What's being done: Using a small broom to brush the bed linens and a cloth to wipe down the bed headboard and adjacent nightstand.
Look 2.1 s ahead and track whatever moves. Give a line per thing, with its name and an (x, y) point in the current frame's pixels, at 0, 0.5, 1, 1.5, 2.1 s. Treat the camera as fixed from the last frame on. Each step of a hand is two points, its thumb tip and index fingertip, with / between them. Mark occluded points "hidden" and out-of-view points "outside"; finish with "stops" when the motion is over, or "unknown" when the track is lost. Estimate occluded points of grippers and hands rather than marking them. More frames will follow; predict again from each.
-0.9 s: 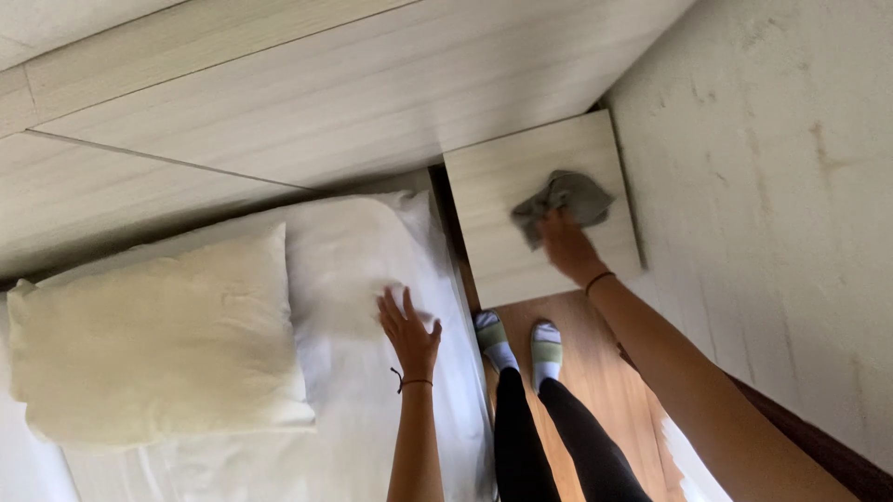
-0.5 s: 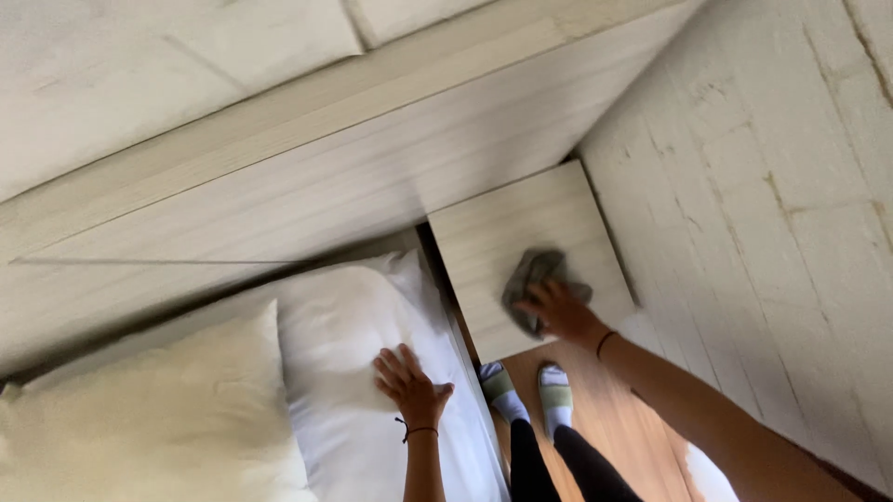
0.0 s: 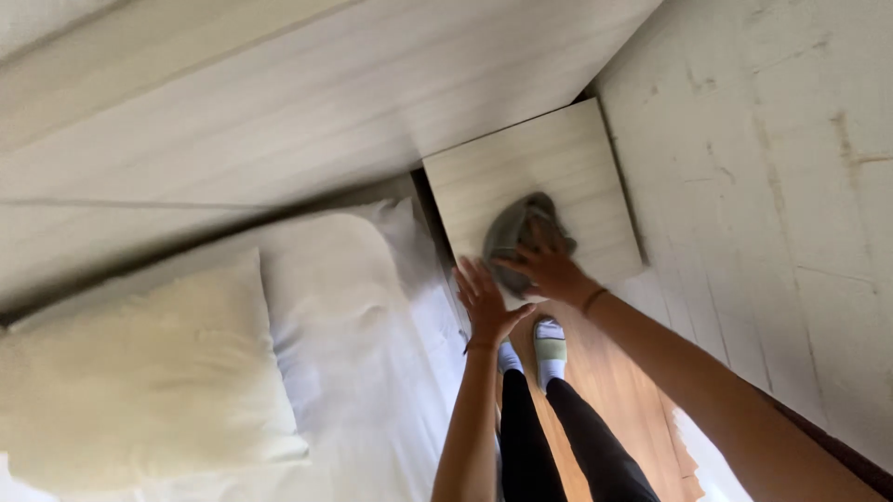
gray cleaning cloth: (525, 240) (467, 187) (587, 240) (574, 379) outside
left hand: (535, 311)/(480, 260) (512, 286)/(467, 247) (530, 300)/(500, 248) outside/(514, 491) outside
right hand: (524, 294)/(493, 260) (468, 243)/(441, 216) (551, 288)/(552, 246) (591, 401)/(574, 391) outside

